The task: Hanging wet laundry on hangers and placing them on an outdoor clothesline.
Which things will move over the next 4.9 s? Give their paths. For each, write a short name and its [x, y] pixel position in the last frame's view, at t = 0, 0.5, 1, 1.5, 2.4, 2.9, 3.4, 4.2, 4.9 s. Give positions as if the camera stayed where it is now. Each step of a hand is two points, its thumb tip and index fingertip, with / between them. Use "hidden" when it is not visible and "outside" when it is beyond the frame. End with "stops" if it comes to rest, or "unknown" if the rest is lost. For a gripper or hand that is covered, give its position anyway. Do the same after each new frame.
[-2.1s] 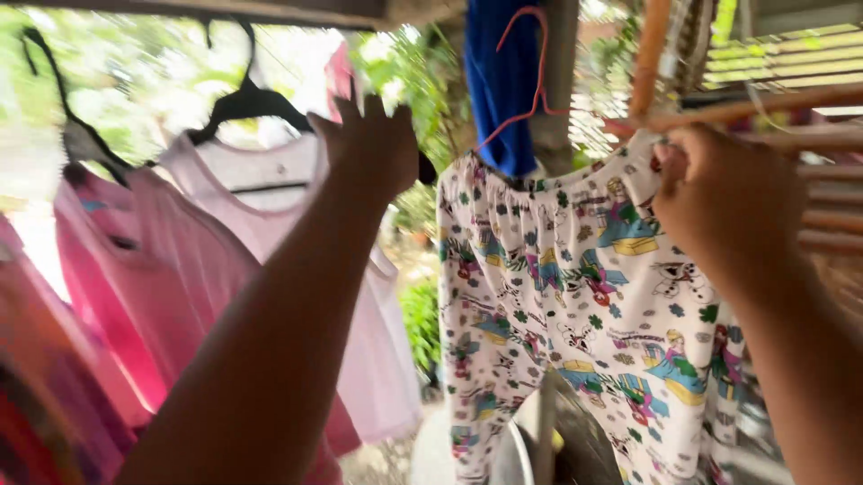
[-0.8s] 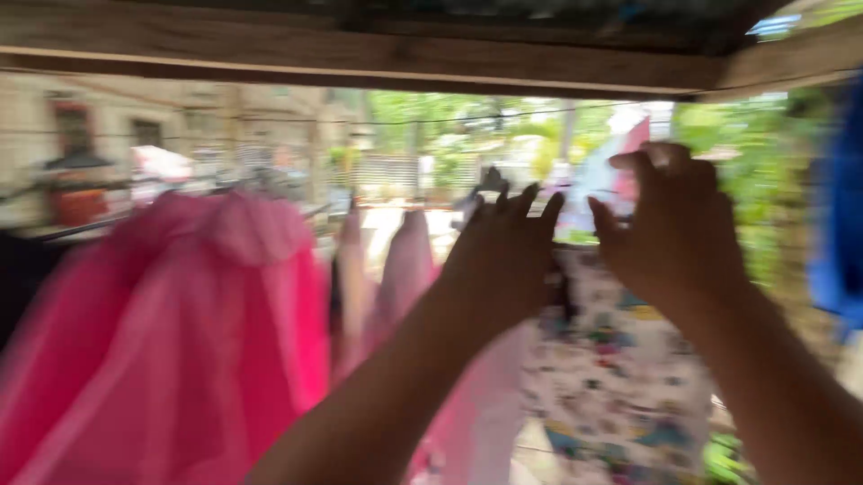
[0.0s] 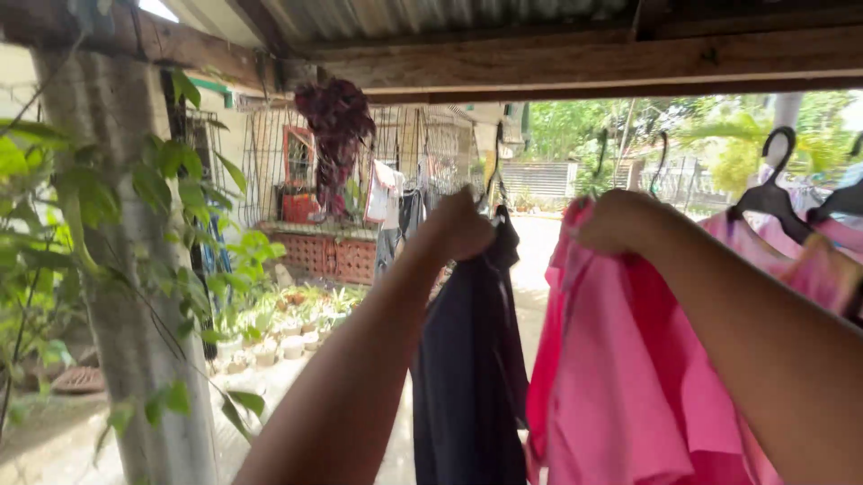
black garment on hanger: [469, 364] [426, 372] [393, 358] [422, 336] stops
bright pink shirt on green hanger: [620, 364] [531, 356] [485, 346] [539, 255] stops
bright pink shirt on red hanger: [708, 391] [708, 391] [708, 391] [641, 385] [636, 384] [641, 409] [581, 349] stops
multicolored tank top on black hanger: [796, 276] [796, 276] [796, 276] [793, 439] [728, 330] [782, 338] [761, 328] stops
light pink T-shirt on black hanger: [677, 335] [677, 335] [677, 335] [677, 335] [677, 335] [677, 335] outside [815, 435] [815, 443]
left hand: [483, 219]/[466, 191] [439, 205]/[432, 195] [433, 204]/[410, 181] [681, 222]/[710, 200] [601, 243]/[600, 232] [662, 225]/[649, 198] outside outside outside
right hand: [588, 240]/[610, 235] [535, 223]/[546, 225] [484, 228]/[501, 213] [801, 240]/[838, 217] [666, 238]/[665, 232] [699, 238]/[706, 235] outside outside outside

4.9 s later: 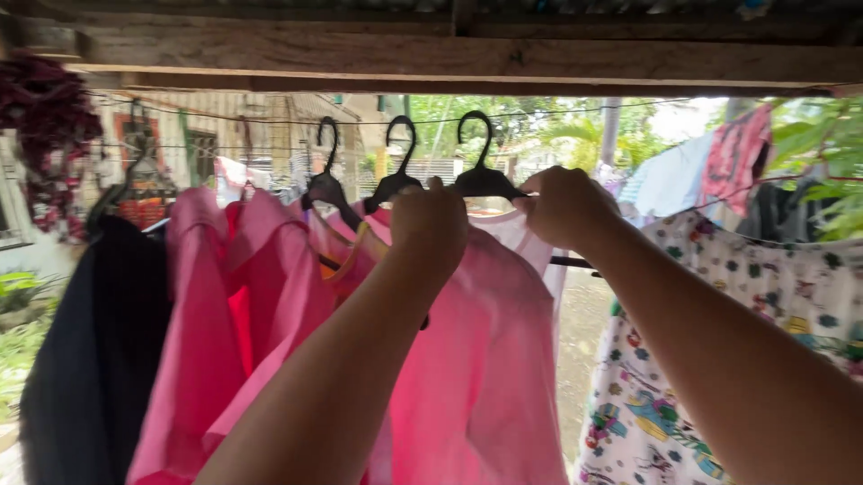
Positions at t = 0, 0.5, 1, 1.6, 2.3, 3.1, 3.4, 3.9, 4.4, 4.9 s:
cartoon-print pants on wire hanger: [715, 364] [748, 396] [715, 371] [696, 360] [698, 376] hidden hidden hidden hidden hidden
light pink T-shirt on black hanger: [472, 364] [499, 363] [499, 363] [499, 363] [499, 363] [499, 363] hidden hidden hidden hidden
pale pink tank top on black hanger: [533, 263] [455, 254] [455, 254] [572, 293] [589, 279] hidden hidden hidden hidden hidden
left hand: [454, 215]/[444, 204] [664, 216]/[678, 179] [566, 219]/[552, 215] [550, 209]/[551, 212] [578, 231]/[572, 220] outside outside unknown
right hand: [518, 206]/[529, 204] [762, 179]/[805, 160] [704, 191]/[707, 189] [655, 184]/[647, 183] [665, 201]/[663, 202] [440, 477]/[453, 421] outside unknown

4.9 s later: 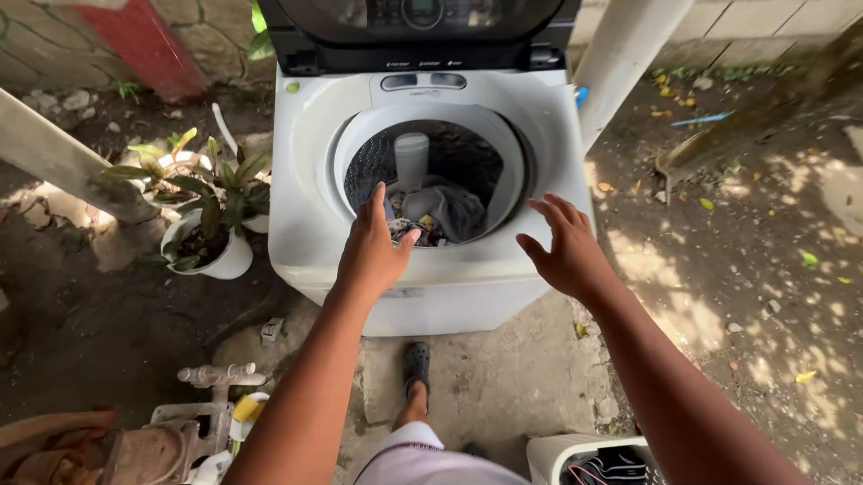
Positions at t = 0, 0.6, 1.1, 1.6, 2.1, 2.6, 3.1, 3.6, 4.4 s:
cartoon-print shirt: [405, 232] [405, 232] [369, 233] [321, 124] [374, 156] [410, 201] [534, 229] outside outside
left hand: [418, 235]/[378, 183] [367, 256]/[347, 230] [354, 243]/[341, 214] [375, 226]/[347, 188] [359, 220]/[357, 208] [370, 197]/[393, 195] [437, 173]/[447, 181] outside outside
right hand: [522, 241]/[534, 202] [419, 271]/[425, 256] [390, 270]/[390, 256] [384, 162]/[385, 153] [473, 157]/[476, 159] [456, 261]/[452, 257] [628, 241]/[609, 237] [745, 434]/[746, 412] outside

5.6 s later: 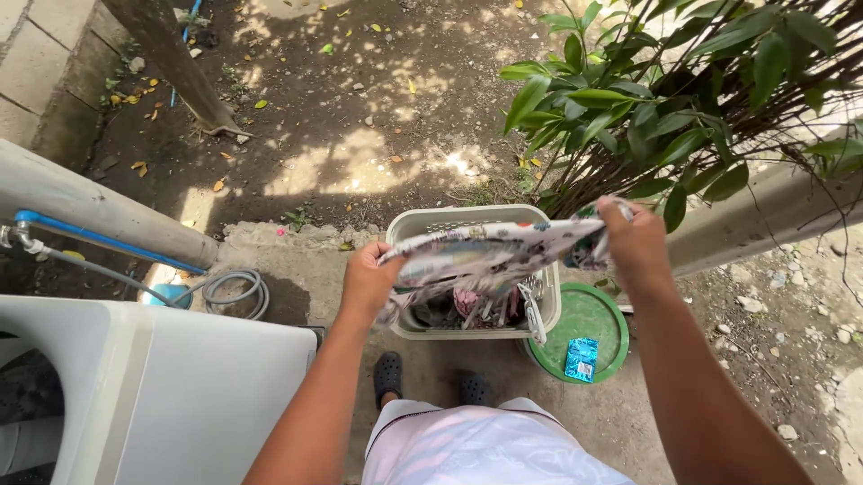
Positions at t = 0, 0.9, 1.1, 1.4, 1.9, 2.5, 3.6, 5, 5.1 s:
cartoon-print shirt: [492, 256] [460, 234] [456, 216] [442, 197] [377, 277] [265, 423] [298, 418] [279, 407] [286, 393]
red wire hanger: hidden [549, 247] [543, 250] [549, 227] [508, 202] [358, 357] [278, 352] [189, 397] [206, 375]
left hand: [405, 257]/[402, 253] [436, 237]/[451, 240] [435, 207]/[451, 216] [416, 175]/[438, 184] [271, 239]/[307, 232] [187, 371]/[216, 353] [238, 433]/[234, 425] [129, 483]/[105, 469] outside/[143, 476]
right hand: [604, 202]/[597, 208] [517, 258]/[521, 259] [519, 245]/[519, 246] [543, 222]/[530, 233] [534, 174]/[517, 184] [367, 295]/[366, 334] [289, 339]/[310, 330] [358, 271]/[341, 264] [368, 250]/[351, 244]

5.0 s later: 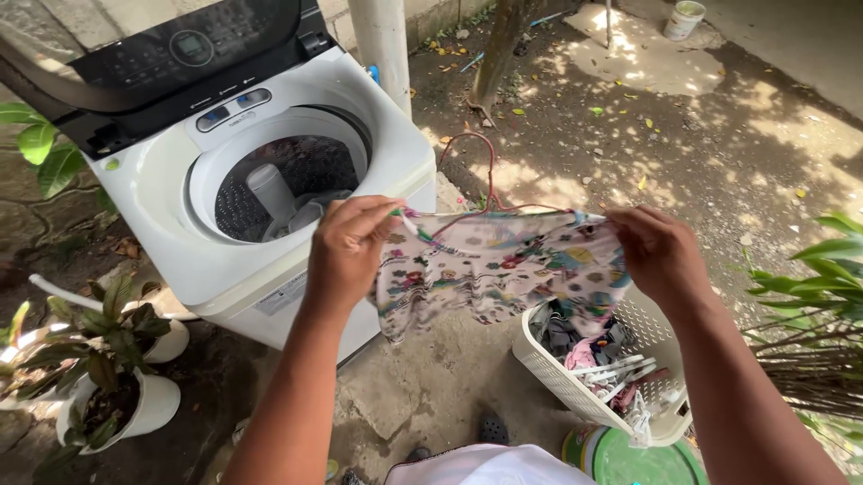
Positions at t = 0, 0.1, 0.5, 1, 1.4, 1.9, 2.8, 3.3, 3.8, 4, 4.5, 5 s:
cartoon-print shirt: [499, 269] [513, 265] [513, 270] [492, 261] [478, 275] [508, 280] outside hidden hidden hidden hidden hidden
red wire hanger: [488, 209] [502, 205] [551, 192] [476, 200] [480, 194] [546, 196] outside hidden hidden hidden hidden hidden
left hand: [405, 227]/[404, 206] [429, 252]/[430, 230] [381, 256]/[374, 236] [421, 222]/[417, 211] [406, 210]/[400, 201] [465, 204]/[446, 198] [841, 472]/[844, 461] unknown
right hand: [611, 232]/[603, 217] [630, 225]/[620, 210] [660, 219]/[650, 215] [606, 209]/[595, 208] [626, 228]/[599, 217] [632, 246]/[629, 234] outside unknown

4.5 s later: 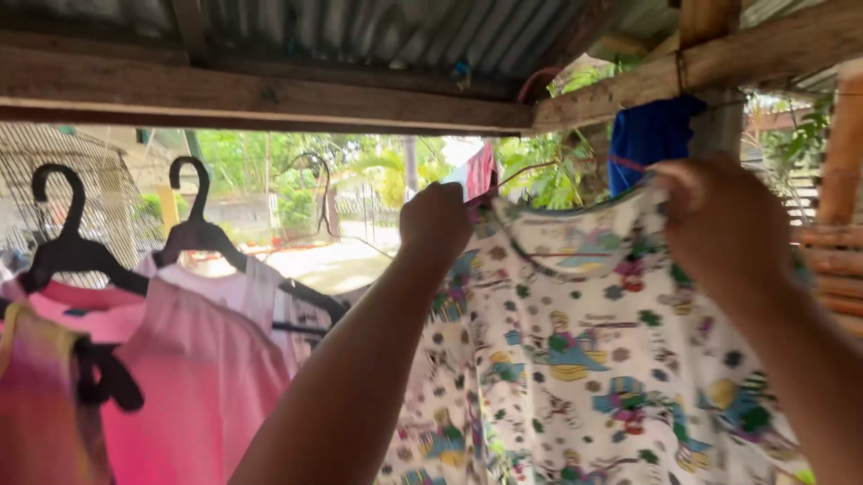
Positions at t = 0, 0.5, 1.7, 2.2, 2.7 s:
cartoon-print shirt: [593, 350] [489, 308] [498, 316] [513, 317] [415, 388]
red wire hanger: [566, 162] [472, 162] [470, 172] [471, 177] hidden
left hand: [462, 207]/[458, 202] [439, 204]/[432, 183] [439, 226]/[430, 216] [447, 227]/[443, 198] outside
right hand: [677, 190]/[662, 174] [539, 176]/[529, 167] [531, 203]/[510, 179] [534, 203]/[526, 183] [414, 399]/[410, 369]

